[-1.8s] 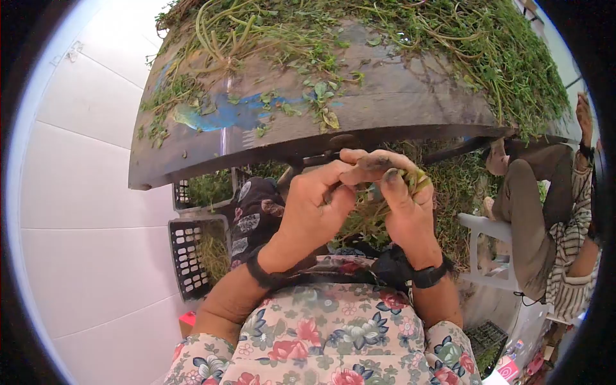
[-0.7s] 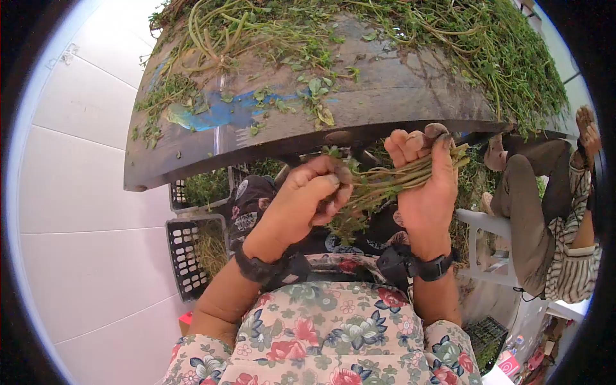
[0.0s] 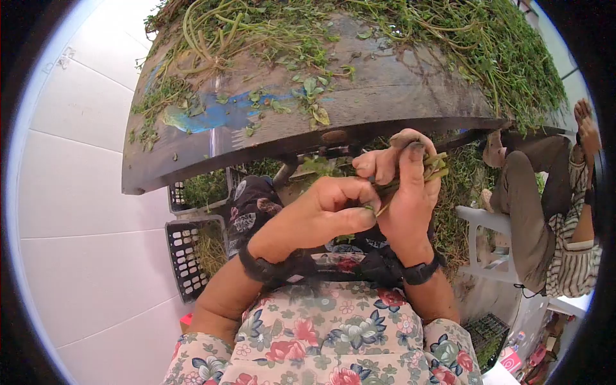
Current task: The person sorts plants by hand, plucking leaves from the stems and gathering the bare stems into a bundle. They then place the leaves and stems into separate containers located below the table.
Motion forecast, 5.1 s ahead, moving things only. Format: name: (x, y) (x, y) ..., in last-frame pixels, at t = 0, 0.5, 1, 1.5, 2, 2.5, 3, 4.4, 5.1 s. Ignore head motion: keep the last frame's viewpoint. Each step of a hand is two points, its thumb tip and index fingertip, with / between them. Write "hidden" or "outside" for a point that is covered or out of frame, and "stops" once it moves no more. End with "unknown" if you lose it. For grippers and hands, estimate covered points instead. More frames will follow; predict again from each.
bunch of leafy green stems: (393, 183) (388, 192) (390, 198) (398, 198) (393, 206) (391, 200) (393, 190) (401, 188) (406, 182)
left hand: (371, 227)/(370, 224) (330, 182)/(337, 180) (367, 194)/(366, 186) (316, 173)/(323, 171) (362, 199)/(370, 187) (345, 196)/(348, 186) (331, 180)/(342, 174) (378, 188)/(375, 186) (375, 196)/(373, 187)
right hand: (419, 143)/(397, 140) (467, 134)/(450, 130) (460, 138)/(433, 139) (482, 146)/(457, 147) (468, 146)/(446, 155) (460, 138)/(432, 150) (476, 134)/(464, 133) (468, 136)/(454, 144) (478, 136)/(466, 139)

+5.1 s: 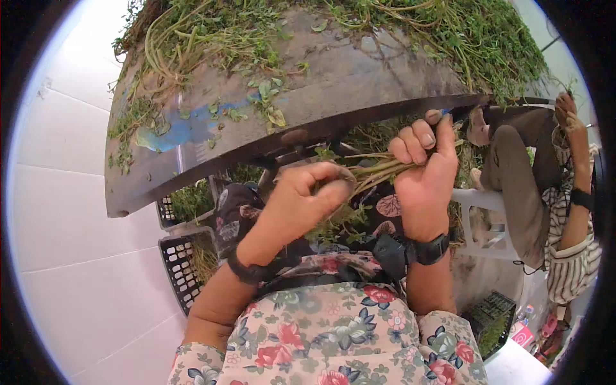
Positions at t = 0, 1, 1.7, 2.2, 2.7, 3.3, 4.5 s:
bunch of leafy green stems: (375, 173) (396, 164) (421, 157) (394, 157) (406, 158) (385, 171) (384, 166)
handful of plucked leaves: hidden hidden (298, 219) hidden hidden hidden (292, 205)
left hand: (344, 192)/(343, 183) (333, 249)/(327, 253) (310, 200)/(318, 201) (358, 194)/(360, 173) (330, 194)/(338, 199) (355, 201)/(357, 182) (297, 186)/(307, 172)
right hand: (449, 115)/(436, 120) (472, 109)/(462, 113) (513, 117)/(508, 126) (481, 103)/(474, 109) (496, 109)/(490, 112) (465, 99)/(452, 102) (470, 108)/(460, 114)

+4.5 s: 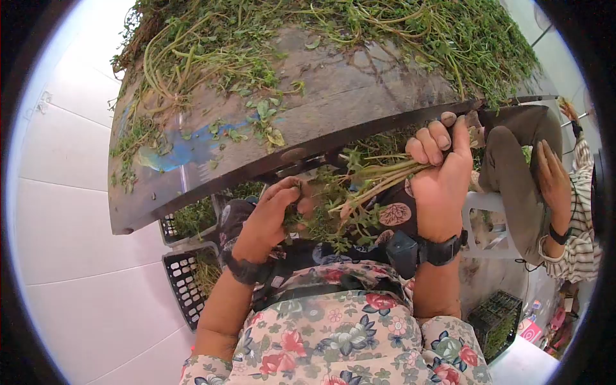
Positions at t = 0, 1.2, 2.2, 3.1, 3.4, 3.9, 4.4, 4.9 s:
bunch of leafy green stems: (380, 178) (382, 166) (391, 165) (381, 170) (379, 174) (383, 165) (378, 179) (414, 158)
handful of plucked leaves: (294, 219) (312, 231) (304, 230) (316, 240) (326, 242) (332, 239) (323, 225) (284, 210)
left hand: (298, 201)/(307, 188) (319, 198)/(329, 195) (313, 212)/(327, 206) (342, 218)/(349, 224) (329, 215)/(337, 216) (340, 218)/(346, 226) (323, 207)/(325, 204) (298, 200)/(298, 196)
right hand: (462, 116)/(452, 123) (466, 121)/(459, 132) (463, 121)/(460, 141) (457, 112)/(452, 121) (457, 113)/(452, 122) (465, 115)/(458, 122) (470, 116)/(445, 122) (528, 122)/(518, 129)

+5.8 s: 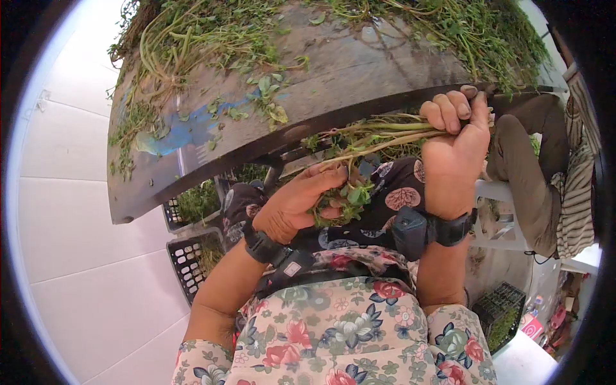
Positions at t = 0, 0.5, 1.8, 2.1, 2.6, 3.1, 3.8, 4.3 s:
bunch of leafy green stems: (385, 138) (388, 147) (408, 144) (401, 140) (415, 135) (453, 141) (409, 144) (407, 145)
handful of plucked leaves: (342, 204) (335, 217) (329, 174) (346, 210) (338, 215) (299, 195) (336, 212) (344, 216)
left hand: (345, 170)/(357, 172) (342, 192)/(351, 193) (348, 173)/(350, 155) (362, 191)/(365, 183) (339, 191)/(341, 187) (302, 196)/(306, 182) (351, 184)/(360, 175) (363, 191)/(369, 193)
right hand: (483, 92)/(474, 96) (483, 89)/(472, 96) (493, 93)/(489, 98) (490, 91)/(485, 96) (501, 103)/(497, 109) (549, 110)/(543, 116) (504, 89)/(501, 95) (497, 91)/(492, 97)

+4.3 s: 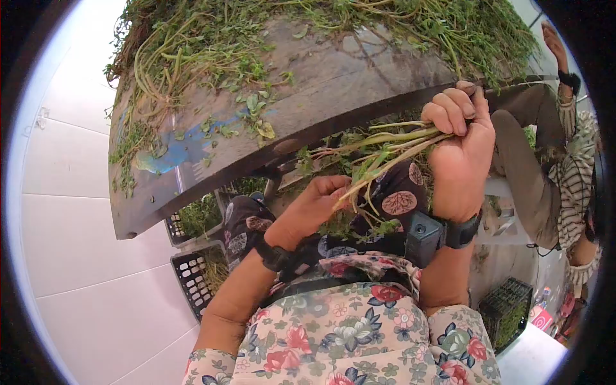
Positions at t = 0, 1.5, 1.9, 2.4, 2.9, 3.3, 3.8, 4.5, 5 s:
bunch of leafy green stems: (393, 150) (396, 157) (441, 164) (427, 161) (412, 162) (390, 163) (338, 202) (373, 165) (375, 181)
handful of plucked leaves: (337, 223) (324, 197) (301, 182) (279, 206) (209, 239) hidden hidden hidden hidden
left hand: (353, 198)/(360, 200) (320, 183)/(324, 180) (292, 167)/(299, 167) (278, 180)/(282, 187) (199, 222)/(201, 223) (180, 226)/(179, 219) (278, 231)/(284, 189) (330, 183)/(328, 151) (305, 191)/(308, 173)
right hand: (480, 87)/(474, 94) (492, 92)/(484, 102) (569, 135)/(557, 131) (522, 98)/(514, 100) (497, 84)/(493, 95) (480, 78)/(469, 87) (430, 108)/(393, 129) (444, 92)/(424, 101) (508, 135)/(465, 148)

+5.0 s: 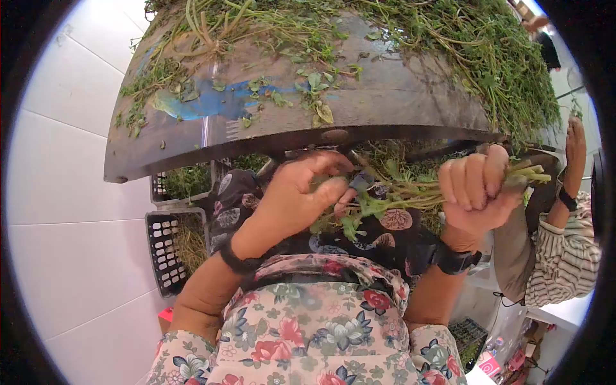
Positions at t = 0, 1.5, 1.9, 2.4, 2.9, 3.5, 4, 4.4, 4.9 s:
bunch of leafy green stems: (419, 194) (398, 196) (395, 197) (406, 193) (404, 189) (400, 189) (395, 190) (409, 177) (403, 187)
left hand: (341, 184)/(344, 167) (339, 176)/(352, 172) (372, 201)/(374, 190) (338, 182)/(343, 174) (366, 202)/(366, 184) (363, 204)/(368, 189) (357, 213)/(361, 212) (339, 192)/(354, 189) (353, 195)/(355, 180)
right hand: (533, 192)/(497, 191) (498, 156)/(463, 177) (474, 160)/(436, 174) (510, 155)/(478, 171) (490, 141)/(464, 156) (476, 135)/(453, 154) (462, 133)/(438, 155) (475, 133)/(458, 146) (474, 130)/(455, 153)

